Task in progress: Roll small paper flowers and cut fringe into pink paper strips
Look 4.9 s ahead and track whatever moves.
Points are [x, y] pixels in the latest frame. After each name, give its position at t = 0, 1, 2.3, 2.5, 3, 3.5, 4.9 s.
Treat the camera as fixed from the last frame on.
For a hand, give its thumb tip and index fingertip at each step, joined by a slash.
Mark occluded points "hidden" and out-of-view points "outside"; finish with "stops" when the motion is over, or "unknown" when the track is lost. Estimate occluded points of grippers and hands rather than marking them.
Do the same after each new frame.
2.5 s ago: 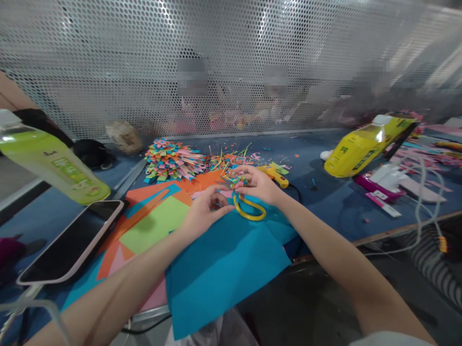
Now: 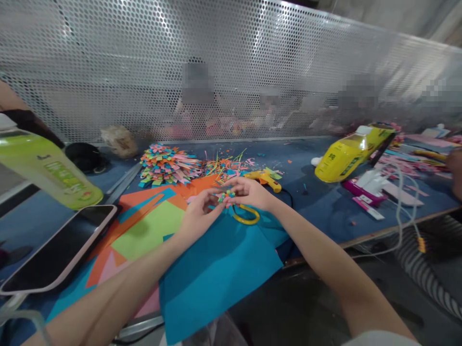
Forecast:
small multicolored paper flower: [227, 198] [225, 194] [224, 194] [225, 194] [225, 194] [225, 197] [217, 212]
left hand: [226, 204]/[222, 195] [224, 201]/[218, 190] [223, 198]/[216, 189] [224, 198]/[217, 189] [226, 199]/[217, 188] [228, 202]/[221, 189] [207, 212]/[218, 191]
right hand: [228, 203]/[224, 187] [227, 205]/[225, 191] [227, 203]/[229, 202] [228, 205]/[231, 203] [227, 207]/[230, 205] [229, 203]/[232, 206] [237, 195]/[232, 190]

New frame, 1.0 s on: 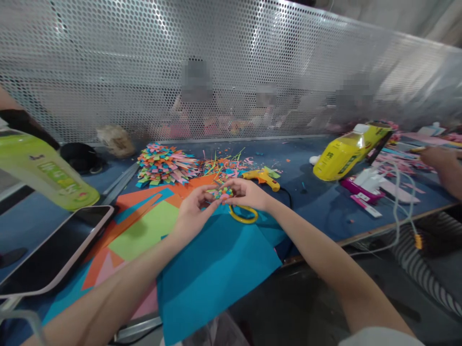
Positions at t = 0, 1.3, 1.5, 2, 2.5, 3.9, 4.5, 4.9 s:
small multicolored paper flower: [223, 193] [222, 193] [223, 192] [223, 193] [223, 195] [215, 210] stops
yellow-handled scissors: [234, 207] [234, 207] [234, 207] [234, 207] [234, 207] [234, 207] [234, 197] [237, 192]
left hand: [222, 200]/[217, 189] [222, 197]/[214, 187] [223, 197]/[215, 188] [224, 197]/[215, 187] [226, 201]/[219, 188] [205, 211]/[216, 190] [208, 202]/[214, 187] [208, 200]/[216, 186]
right hand: [226, 204]/[224, 190] [226, 202]/[227, 200] [226, 204]/[229, 201] [225, 206]/[229, 204] [227, 201]/[230, 205] [235, 193]/[230, 189] [243, 206]/[239, 192] [255, 199]/[245, 190]

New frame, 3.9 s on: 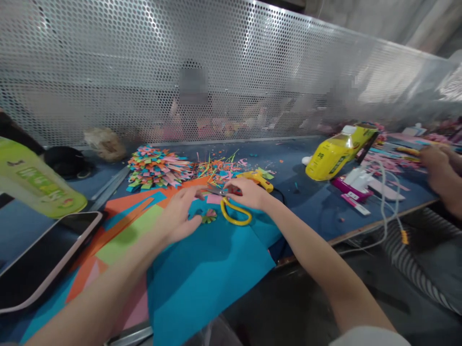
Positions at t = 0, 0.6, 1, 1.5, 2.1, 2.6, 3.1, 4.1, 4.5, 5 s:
yellow-handled scissors: [226, 200] [226, 199] [230, 195] [238, 170] [228, 192] [232, 186] [234, 185] [229, 197] stops
small pink paper piece: [214, 199] [214, 199] [216, 202] [201, 180] [216, 198] [201, 187] [210, 190] [196, 184] stops
left hand: [198, 214]/[209, 193] [201, 205]/[208, 189] [201, 203]/[209, 188] [199, 190]/[197, 178] [214, 196]/[220, 199] [206, 191]/[205, 193] [210, 196]/[208, 204] [195, 187]/[195, 200] stops
right hand: [229, 195]/[223, 191] [237, 208]/[233, 194] [249, 201]/[239, 192] [231, 178]/[243, 171] [217, 200]/[227, 186] [221, 195]/[230, 182] [221, 196]/[231, 183] [219, 207]/[228, 197] stops

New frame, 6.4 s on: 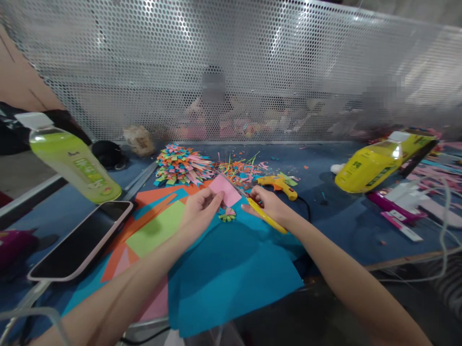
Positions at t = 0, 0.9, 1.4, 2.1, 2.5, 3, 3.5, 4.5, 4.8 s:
yellow-handled scissors: [250, 200] [251, 192] [251, 199] [251, 200] [251, 201] [251, 199] [254, 188] [260, 202] [262, 201]
left hand: [224, 193]/[222, 205] [219, 187]/[216, 195] [220, 189]/[218, 199] [219, 189]/[217, 200] [219, 190]/[217, 200] [219, 189]/[217, 199] [218, 191]/[215, 199] [220, 203]/[228, 181] [224, 187]/[232, 170]
right hand: [241, 209]/[253, 203] [244, 196]/[256, 193] [242, 208]/[254, 202] [242, 210]/[255, 203] [242, 209]/[256, 203] [240, 208]/[258, 203] [247, 191]/[260, 187] [258, 205]/[270, 200] [259, 205]/[271, 201]

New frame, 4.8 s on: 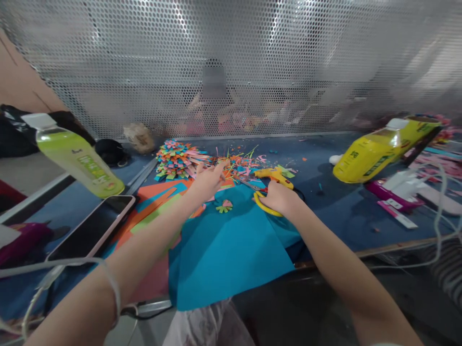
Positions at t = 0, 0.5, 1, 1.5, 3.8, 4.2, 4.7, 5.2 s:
yellow-handled scissors: [258, 193] [255, 193] [250, 177] [250, 181] [248, 195] stops
small pink paper piece: hidden [209, 192] [208, 182] [230, 188] [201, 163] stops
left hand: [222, 180]/[229, 164] [213, 198]/[219, 184] [206, 182]/[208, 167] [233, 193]/[229, 168] [210, 172]/[203, 179] stops
right hand: [256, 197]/[268, 192] [257, 198]/[265, 189] [248, 180]/[256, 179] [240, 194]/[253, 179] [241, 205]/[244, 195] [238, 205]/[244, 197] stops

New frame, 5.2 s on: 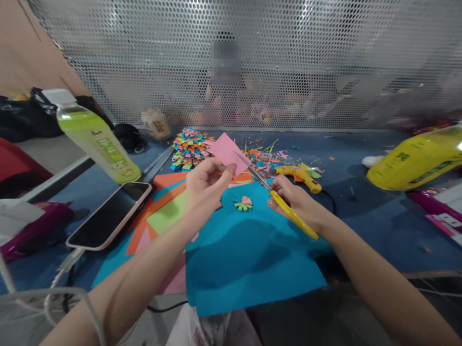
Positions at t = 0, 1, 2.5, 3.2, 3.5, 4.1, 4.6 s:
yellow-handled scissors: [274, 194] [273, 193] [270, 191] [274, 183] [272, 184] stops
small pink paper piece: [229, 154] [234, 158] [247, 173] [242, 180] [215, 174] hidden hidden
narrow pink paper strip: hidden hidden hidden hidden [249, 185] [249, 185] [234, 173]
left hand: [236, 166]/[229, 175] [240, 167]/[235, 180] [255, 181]/[247, 193] [243, 185]/[239, 193] [215, 182]/[208, 183] [230, 184]/[238, 166] [236, 174]/[229, 157]
right hand: [264, 203]/[274, 196] [266, 202]/[275, 195] [264, 200]/[270, 193] [265, 189]/[279, 187] stops

